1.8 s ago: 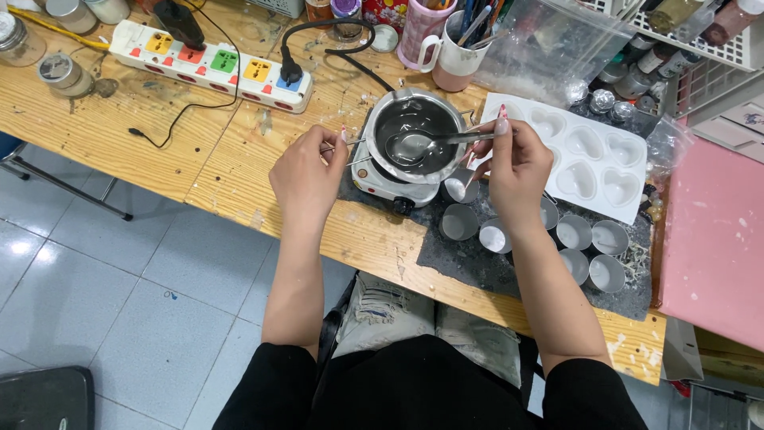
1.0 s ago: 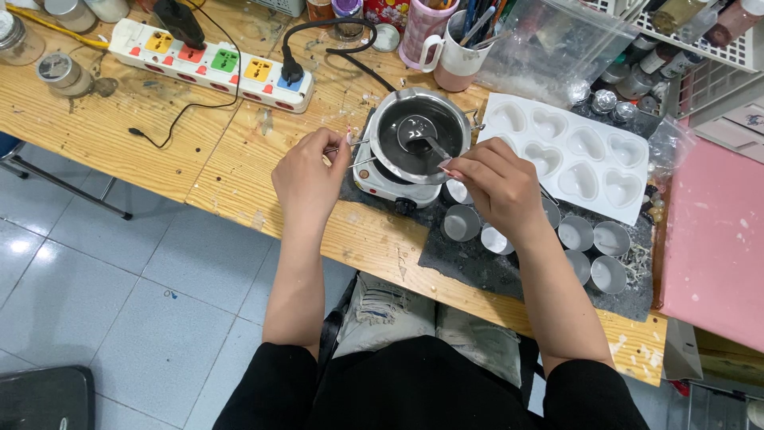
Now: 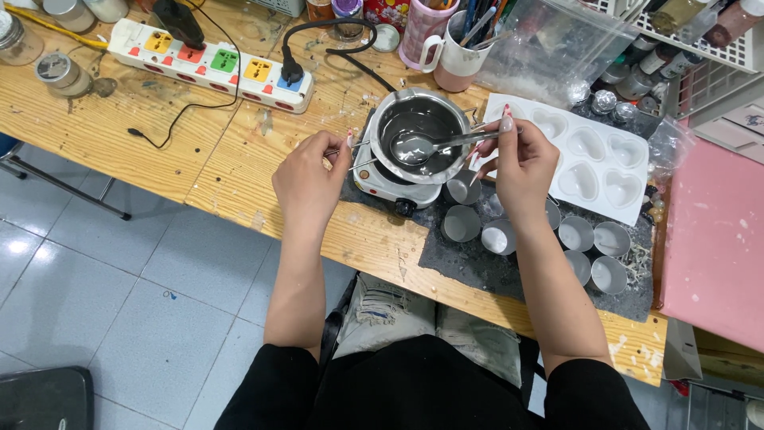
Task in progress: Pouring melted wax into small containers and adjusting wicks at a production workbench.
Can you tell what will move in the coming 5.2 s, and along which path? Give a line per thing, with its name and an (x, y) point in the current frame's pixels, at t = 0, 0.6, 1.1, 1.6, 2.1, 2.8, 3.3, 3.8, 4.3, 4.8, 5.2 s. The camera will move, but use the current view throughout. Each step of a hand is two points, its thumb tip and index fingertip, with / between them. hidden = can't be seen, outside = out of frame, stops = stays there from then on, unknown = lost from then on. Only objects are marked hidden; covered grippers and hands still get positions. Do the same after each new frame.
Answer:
metal spoon: (451, 142) (454, 136) (471, 118) (453, 142) (442, 144) (475, 124) (463, 140) (425, 94) stops
metal tweezers: (546, 189) (546, 189) (546, 189) (546, 189) (546, 189) (546, 189) (546, 189) (546, 189) (537, 170) (546, 166) (589, 136)
small aluminum candle cup: (412, 148) (410, 144) (409, 149) (423, 137) (403, 151) (436, 148) stops
left hand: (347, 144)/(340, 152) (347, 146)/(339, 154) (347, 147)/(339, 154) (348, 147)/(340, 155) (348, 150)/(340, 156) (348, 150)/(340, 157) (349, 151)/(342, 158) (360, 179)/(353, 174) (403, 225)/(408, 224) (481, 223)/(488, 233) (485, 193)/(498, 206)
right hand: (507, 122)/(489, 129) (489, 129)/(478, 130) (535, 122)/(515, 125) (478, 141)/(472, 142) (500, 122)/(479, 133) (539, 112)/(516, 120) (487, 142)/(484, 141) (539, 140)/(540, 124) (531, 185)/(541, 168) (538, 180)/(550, 166) (568, 153)/(580, 134)

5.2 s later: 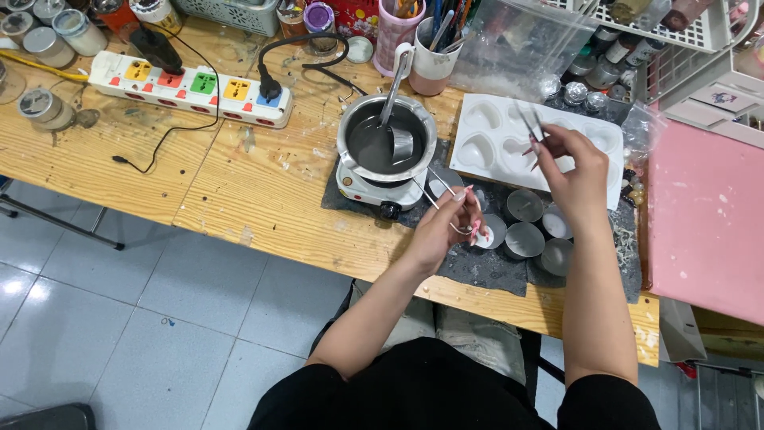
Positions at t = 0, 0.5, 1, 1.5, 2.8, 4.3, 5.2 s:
steel melting pot with wire handle: (387, 137) (393, 142) (399, 145) (404, 147) stops
metal tweezers: (534, 129) (502, 119) (431, 152) hidden (433, 178) (443, 172) (442, 177)
small aluminum candle cup: (401, 143) (401, 143) (393, 141) (386, 146) (395, 156) (411, 149) (409, 157)
left hand: (458, 193)/(472, 205) (481, 174)/(497, 179) (517, 188)/(519, 180) (498, 176)/(514, 186) (514, 198)/(503, 180) (488, 189)/(506, 177) (493, 191)/(504, 174)
right hand: (533, 150)/(542, 131) (528, 136)/(520, 114) (428, 149)/(433, 139) (428, 155)/(397, 127) (457, 201)/(434, 216) (463, 195)/(446, 212) (463, 199)/(445, 218)

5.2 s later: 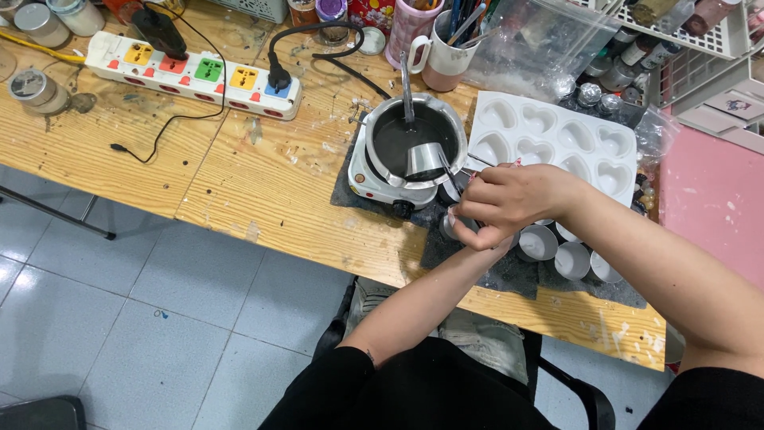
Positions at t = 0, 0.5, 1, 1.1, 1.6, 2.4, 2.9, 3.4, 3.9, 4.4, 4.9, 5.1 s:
steel melting pot with wire handle: (415, 141) (416, 142) (413, 140) (411, 141) (394, 139) (399, 141) stops
metal tweezers: (454, 180) (456, 185) (522, 124) (535, 122) (569, 180) (585, 214) (628, 199) (468, 146) (479, 152) (533, 173) (501, 175) (501, 175)
small aluminum candle cup: (425, 161) (428, 164) (454, 130) (466, 129) (504, 180) (487, 204) stops
small aluminum candle cup: hidden hidden (537, 216) (537, 216) (537, 216) (537, 220) (548, 191) (410, 157) (402, 175) (409, 172) stops
left hand: (500, 192)/(512, 175) (512, 199)/(512, 186) (500, 170)/(516, 182) (490, 173)/(507, 184) (425, 203)/(439, 224) (388, 209)/(404, 235) (393, 214)/(412, 240) (403, 215)/(418, 241) (402, 217)/(421, 242) (403, 218)/(423, 241) (402, 219)/(423, 241) (402, 219)/(432, 236)
right hand: (475, 204)/(457, 224) (479, 207)/(459, 225) (505, 119)/(511, 103) (514, 116)/(522, 97) (550, 165)/(559, 153) (566, 198)/(579, 180) (605, 181)/(625, 167) (459, 127)/(469, 106) (480, 136)/(490, 126) (535, 175)/(537, 166) (519, 163)/(521, 140) (475, 114)/(475, 98)

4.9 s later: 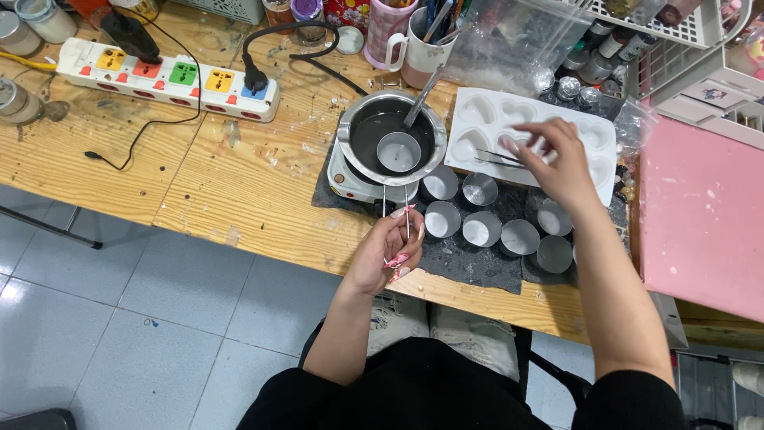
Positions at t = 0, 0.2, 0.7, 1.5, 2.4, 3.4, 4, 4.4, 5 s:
metal spoon: (420, 100) (420, 100) (416, 105) (410, 115) (445, 102) (429, 105) (431, 141) (403, 145) (404, 140)
small aluminum candle cup: (399, 152) (399, 152) (399, 152) (399, 152) (399, 152) (399, 152) (408, 148) (381, 145) (385, 134)
left hand: (397, 209)/(419, 230) (397, 209)/(427, 225) (393, 210)/(429, 224) (393, 210)/(430, 225) (394, 211)/(432, 227) stops
right hand: (510, 151)/(512, 129) (466, 104)/(465, 88) (456, 67)/(443, 83) (458, 93)/(454, 97) (513, 67)/(495, 79) (495, 76)/(479, 86) (468, 134)/(464, 130) (446, 155)/(436, 144) (443, 164)/(434, 152)

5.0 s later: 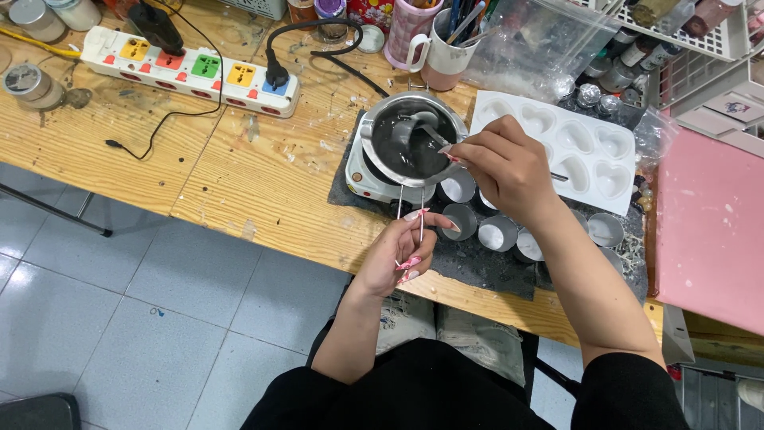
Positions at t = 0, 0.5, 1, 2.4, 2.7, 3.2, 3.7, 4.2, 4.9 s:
steel melting pot with wire handle: (414, 139) (413, 138) (414, 139) (400, 133) (394, 127) (403, 134) (405, 133) stops
metal spoon: (434, 136) (431, 163) (427, 144) (440, 128) (428, 129) (443, 130) (438, 135) (429, 129) (427, 119)
small aluminum candle cup: (409, 130) (405, 153) (410, 131) (419, 136) (398, 127) (418, 133) (411, 123) (408, 124) (405, 111)
left hand: (412, 210)/(449, 228) (411, 212)/(448, 227) (410, 212)/(447, 227) (420, 216)/(428, 232) (428, 218)/(433, 235) (433, 226)/(437, 244) (425, 221)/(431, 242) (418, 217)/(427, 238) (415, 212)/(425, 234)
right hand: (459, 163)/(452, 150) (458, 176)/(451, 166) (451, 171)/(444, 158) (464, 155)/(462, 139) (456, 154)/(453, 135) (466, 168)/(463, 145) (462, 169)/(457, 145) (454, 162)/(446, 140) (444, 153)/(443, 135)

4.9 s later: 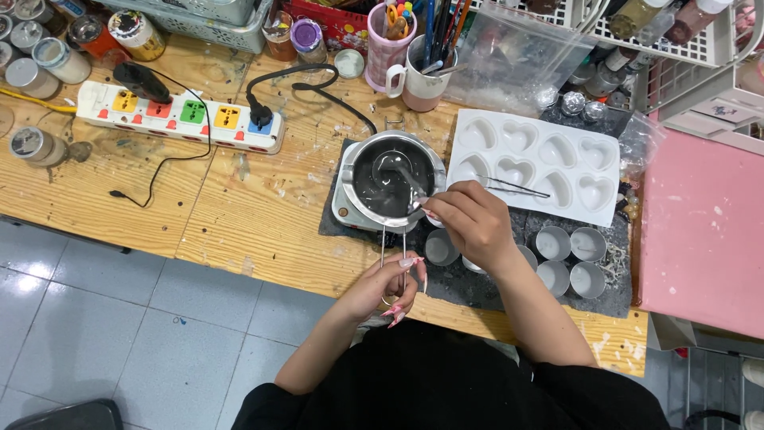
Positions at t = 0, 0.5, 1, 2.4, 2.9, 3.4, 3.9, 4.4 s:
metal spoon: (412, 182) (419, 184) (427, 188) (430, 189) (437, 180) (422, 183) (419, 189) (407, 190)
small aluminum candle cup: (392, 170) (393, 179) (388, 194) (385, 197) (385, 194) (399, 183) (394, 190) (386, 179)
left hand: (408, 259)/(420, 278) (408, 258)/(420, 279) (410, 260)/(421, 280) (412, 261)/(421, 281) (412, 260)/(422, 280) (394, 247)/(408, 262) (337, 242)/(344, 229) (313, 188)/(300, 185)
right hand: (430, 211)/(427, 198) (440, 198)/(439, 192) (466, 182)/(455, 181) (470, 178)/(457, 180) (490, 171)/(472, 176) (438, 207)/(437, 200) (435, 209)/(434, 202) (426, 211)/(423, 202)

